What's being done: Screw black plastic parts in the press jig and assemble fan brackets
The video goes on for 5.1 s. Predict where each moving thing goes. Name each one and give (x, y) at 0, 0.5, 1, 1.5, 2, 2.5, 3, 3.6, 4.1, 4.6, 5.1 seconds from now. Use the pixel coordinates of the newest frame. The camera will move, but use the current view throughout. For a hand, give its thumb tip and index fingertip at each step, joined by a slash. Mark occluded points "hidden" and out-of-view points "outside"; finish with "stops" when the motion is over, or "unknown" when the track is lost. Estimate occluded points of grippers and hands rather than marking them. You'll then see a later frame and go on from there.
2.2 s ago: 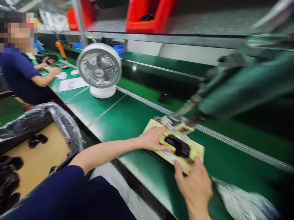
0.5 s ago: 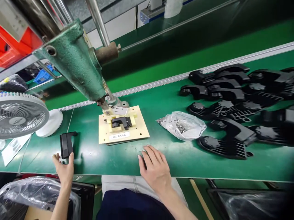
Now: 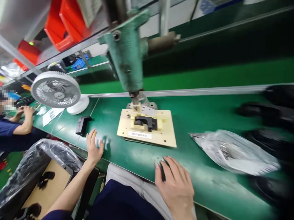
black L-shaped plastic part: (83, 125) (85, 125) (92, 127) stops
small metal screw insert: hidden hidden hidden hidden hidden hidden hidden (131, 174) (130, 180) (128, 179) (127, 178)
left hand: (99, 139)/(95, 130) (87, 130)/(79, 125) (128, 136)/(131, 131) (134, 141)/(139, 137) (133, 143)/(139, 140) (133, 142)/(138, 140) (132, 143)/(137, 142) (133, 170)/(134, 164) (133, 181)/(136, 170) (130, 180)/(133, 170) (125, 177)/(124, 166)
right hand: (157, 161)/(158, 159) (153, 159)/(154, 158) (148, 137)/(149, 125) (151, 139)/(152, 128) (222, 153)/(218, 154) (224, 147)/(217, 145) (164, 158)/(160, 157) (138, 176)/(131, 171) (135, 185)/(128, 178) (133, 184)/(125, 177) (132, 180)/(128, 175)

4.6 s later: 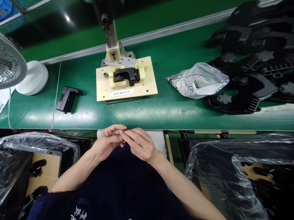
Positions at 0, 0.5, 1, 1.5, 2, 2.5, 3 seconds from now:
small metal screw insert: (123, 135) (122, 134) (121, 132) (113, 65) (114, 66) (115, 64) (116, 64)
left hand: (125, 135)/(126, 126) (120, 134)/(116, 125) (120, 134)/(122, 125) (110, 66)/(109, 56) (113, 63)/(107, 49) (115, 62)/(105, 44) (115, 61)/(105, 42)
right hand: (129, 137)/(120, 134) (126, 134)/(122, 132) (123, 132)/(123, 137) (116, 66)/(116, 69) (115, 64)/(115, 67) (116, 63)/(115, 65) (117, 60)/(118, 65)

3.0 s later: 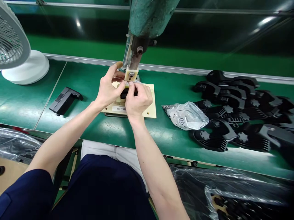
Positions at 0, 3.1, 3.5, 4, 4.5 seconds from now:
black plastic bracket: (127, 93) (127, 93) (133, 89) (125, 140) (141, 143)
left hand: (129, 80)/(125, 62) (82, 127)/(81, 116) (80, 128)/(81, 117) (111, 147)/(107, 127) (107, 153)/(100, 125)

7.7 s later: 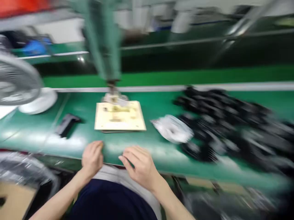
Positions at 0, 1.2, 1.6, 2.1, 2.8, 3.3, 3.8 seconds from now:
black L-shaped plastic part: (68, 125) (73, 123) (69, 127) (63, 125) (63, 119) (58, 120) (58, 122)
left hand: (99, 153)/(104, 144) (57, 143)/(60, 135) (45, 138)/(50, 130) (47, 133)/(53, 126) (48, 136)/(53, 128) (52, 137)/(55, 127) (65, 147)/(67, 140)
right hand: (123, 155)/(124, 160) (58, 119)/(61, 118) (54, 127)/(48, 123) (51, 128)/(46, 125) (54, 130)/(49, 125) (54, 131)/(50, 125) (63, 141)/(60, 136)

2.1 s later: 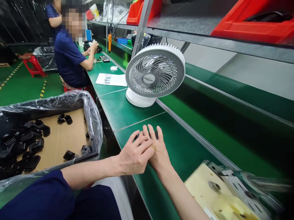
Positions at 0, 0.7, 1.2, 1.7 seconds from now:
black L-shaped plastic part: (139, 137) (149, 137) (148, 135) (151, 142)
left hand: (148, 152)/(154, 150) (147, 156)/(154, 151) (146, 158)/(154, 152) (156, 193)/(160, 186)
right hand: (140, 139)/(139, 130) (140, 141)/(140, 132) (139, 142)/(140, 134) (140, 163)/(140, 153)

